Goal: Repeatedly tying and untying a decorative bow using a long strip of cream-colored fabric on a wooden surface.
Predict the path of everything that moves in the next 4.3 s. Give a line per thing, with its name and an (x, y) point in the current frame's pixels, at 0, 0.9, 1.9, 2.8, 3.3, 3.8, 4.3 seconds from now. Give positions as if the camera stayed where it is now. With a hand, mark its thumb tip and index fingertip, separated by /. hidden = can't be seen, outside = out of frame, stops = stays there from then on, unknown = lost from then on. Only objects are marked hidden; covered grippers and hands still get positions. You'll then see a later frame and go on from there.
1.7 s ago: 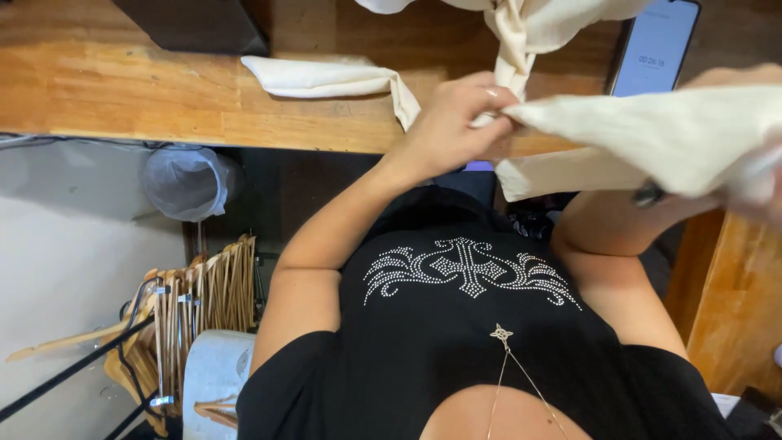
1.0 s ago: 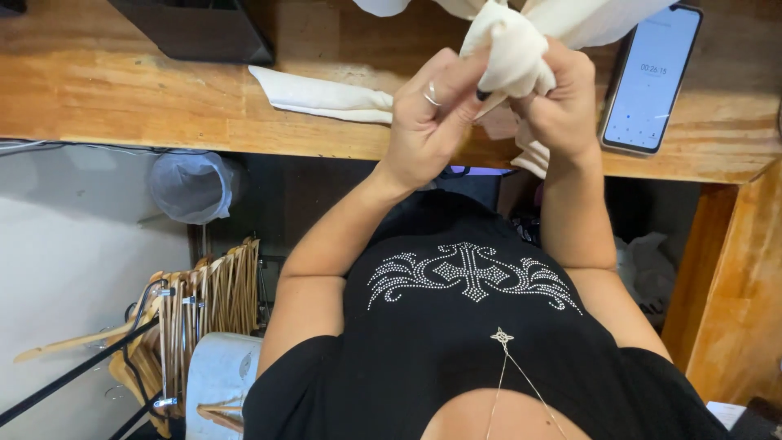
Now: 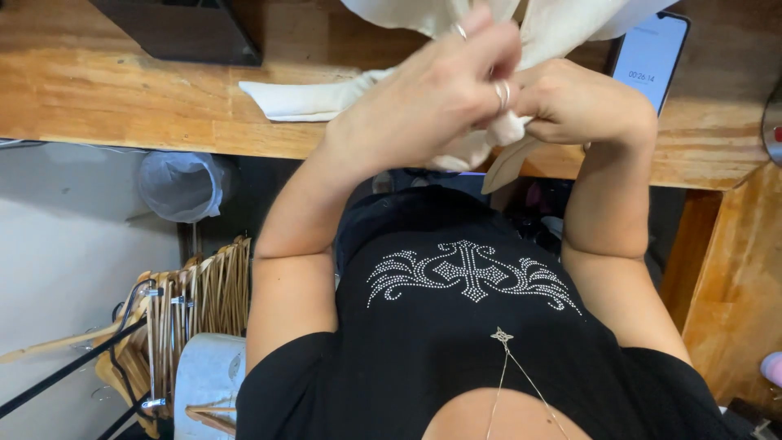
cream fabric garment with long ties: (523, 59) (519, 59) (512, 61) (496, 67) (499, 71) (507, 86) (525, 84)
left hand: (512, 92)/(465, 99) (490, 76)/(517, 35) (487, 84)/outside (467, 50)/(422, 31) (450, 107)/(447, 105) (440, 70)/(436, 104) (193, 30)/(179, 27)
right hand: (530, 116)/(518, 130) (534, 88)/(546, 37) (509, 90)/(521, 85) (601, 104)/(601, 98) (604, 75)/(599, 66) (530, 108)/(535, 99) (632, 92)/(646, 90)

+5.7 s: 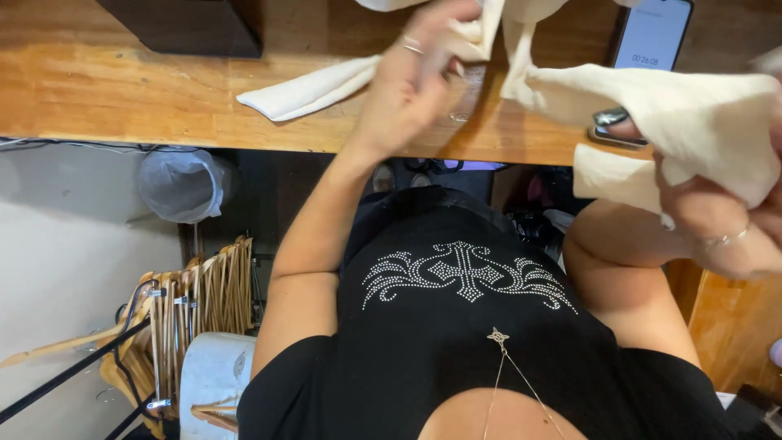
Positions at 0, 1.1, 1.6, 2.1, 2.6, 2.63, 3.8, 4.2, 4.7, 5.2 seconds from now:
cream fabric garment with long ties: (519, 61) (495, 31) (492, 46) (507, 49) (496, 44) (495, 44) (515, 43) (493, 49) (492, 46) (491, 59)
left hand: (439, 75)/(469, 16) (479, 101)/(455, 53) (447, 99)/(430, 105) (520, 116)/(498, 19) (466, 38)/(488, 10) (460, 37)/(486, 13) (462, 54)/outside (440, 64)/outside (432, 92)/(419, 88) (462, 105)/(449, 110)
right hand: (692, 185)/(653, 114) (511, 30)/(507, 26) (517, 92)/(477, 97) (485, 82)/(491, 59) (509, 55)/(534, 37) (516, 61)/(533, 46) (540, 65)/(554, 89) (589, 59)/(597, 78) (589, 53)/(571, 55) (520, 80)/(528, 50)

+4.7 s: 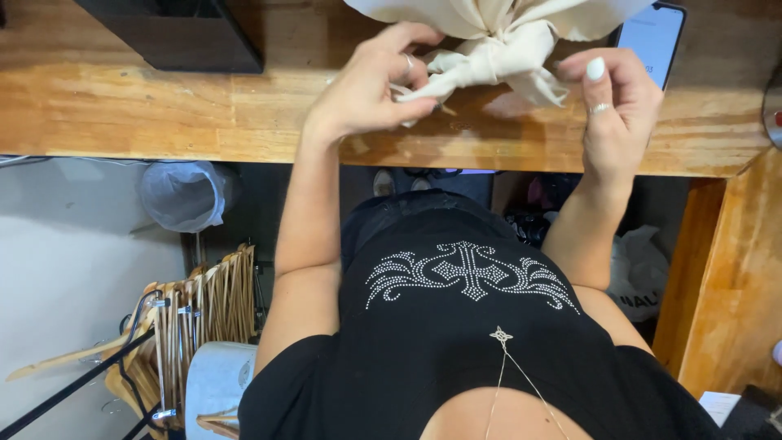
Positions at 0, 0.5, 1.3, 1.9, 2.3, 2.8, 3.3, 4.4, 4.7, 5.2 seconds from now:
cream fabric garment with long ties: (491, 59) (490, 71) (529, 58) (480, 56) (501, 47) (499, 59) (509, 57) (493, 49) (503, 55) (494, 60)
left hand: (432, 104)/(420, 100) (463, 117)/(450, 122) (188, 24)/(207, 21) (362, 77)/(366, 50) (394, 82)/(389, 66) (402, 86)/(439, 78) (456, 94)/(476, 78) (523, 185)/(493, 162) (465, 145)/(485, 121) (445, 54)/(467, 35)
right hand: (587, 65)/(569, 66) (519, 90)/(527, 61) (628, 82)/(627, 77) (743, 139)/(716, 90) (714, 145)/(735, 154) (628, 113)/(662, 73) (577, 77)/(593, 19) (501, 79)/(489, 32) (507, 108)/(494, 118) (526, 97)/(498, 117)

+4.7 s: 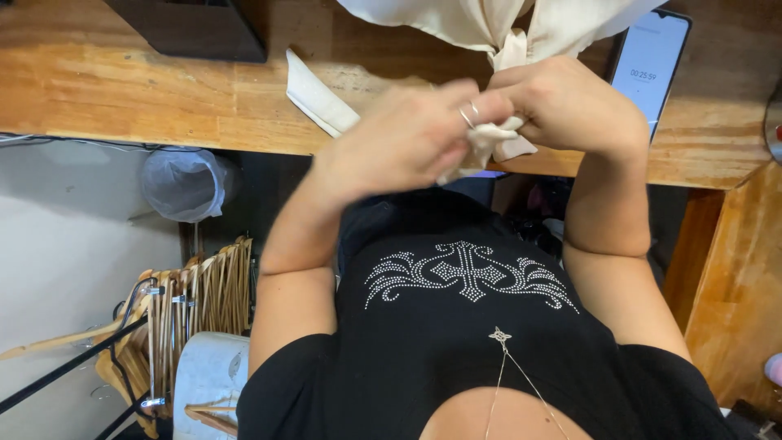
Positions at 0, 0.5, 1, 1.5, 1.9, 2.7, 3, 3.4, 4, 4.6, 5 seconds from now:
cream fabric garment with long ties: (511, 55) (501, 60) (519, 37) (508, 62) (505, 65) (503, 64) (518, 72) (508, 80) (507, 74) (498, 74) (498, 73)
left hand: (468, 144)/(490, 120) (453, 51)/(476, 33) (549, 143)/(521, 38) (488, 69)/(514, 44) (492, 68)/(498, 68) (493, 89)/outside (466, 85)/(526, 10) (477, 100)/(450, 21) (460, 42)/(412, 41) (455, 113)/(442, 107) (463, 101)/(452, 98)
right hand: (512, 110)/(499, 119) (531, 99)/(503, 117) (519, 68)/(533, 101) (536, 68)/(526, 64) (538, 110)/(517, 139) (508, 99)/(514, 85) (551, 93)/(543, 100) (572, 104)/(561, 111) (598, 91)/(588, 100) (587, 94)/(577, 73) (521, 110)/(533, 73)

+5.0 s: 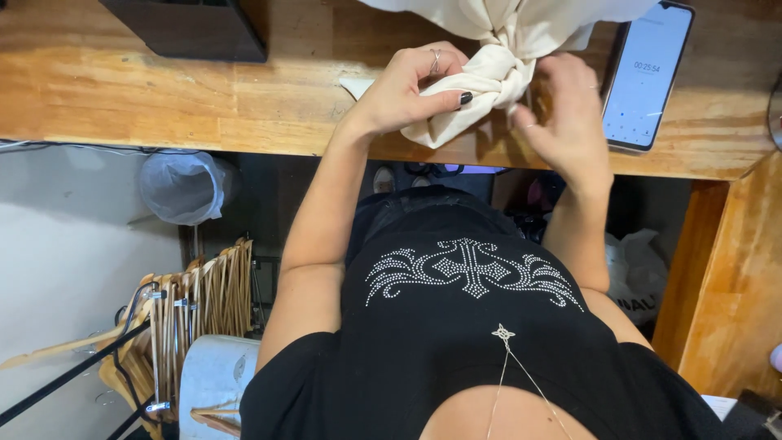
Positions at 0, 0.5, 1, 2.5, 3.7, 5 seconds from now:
cream fabric garment with long ties: (499, 71) (517, 76) (525, 89) (517, 56) (515, 45) (525, 57)
left hand: (464, 100)/(453, 97) (450, 97)/(448, 77) (282, 70)/(282, 56) (417, 87)/(420, 62) (487, 119)/(469, 62) (526, 63)/(537, 28)
right hand: (523, 108)/(534, 70) (531, 102)/(541, 81) (575, 108)/(590, 113) (725, 148)/(690, 110) (545, 68)/(539, 56) (540, 114)/(512, 118)

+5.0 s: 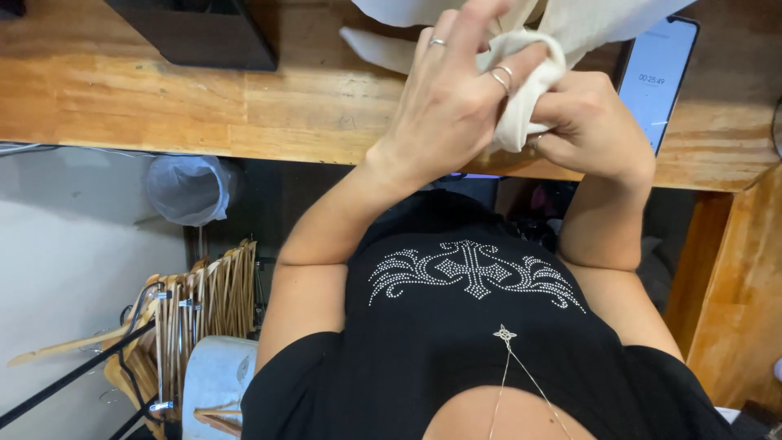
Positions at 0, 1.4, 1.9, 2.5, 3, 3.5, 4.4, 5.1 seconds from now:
cream fabric garment with long ties: (532, 71) (506, 64) (538, 70) (556, 69) (522, 59) (505, 34) (499, 63) (531, 80)
left hand: (532, 79)/(544, 45) (482, 99)/(515, 32) (525, 126)/(524, 40) (471, 69)/(414, 55) (451, 120)/(426, 113) (463, 66)/(458, 30) (458, 64)/(458, 63) (363, 74)/(350, 56)
right hand: (545, 125)/(517, 129) (512, 100)/(516, 89) (576, 95)/(572, 101) (634, 102)/(638, 108) (562, 107)/(576, 99) (576, 57)/(564, 38) (505, 136)/(530, 66) (570, 92)/(581, 87)

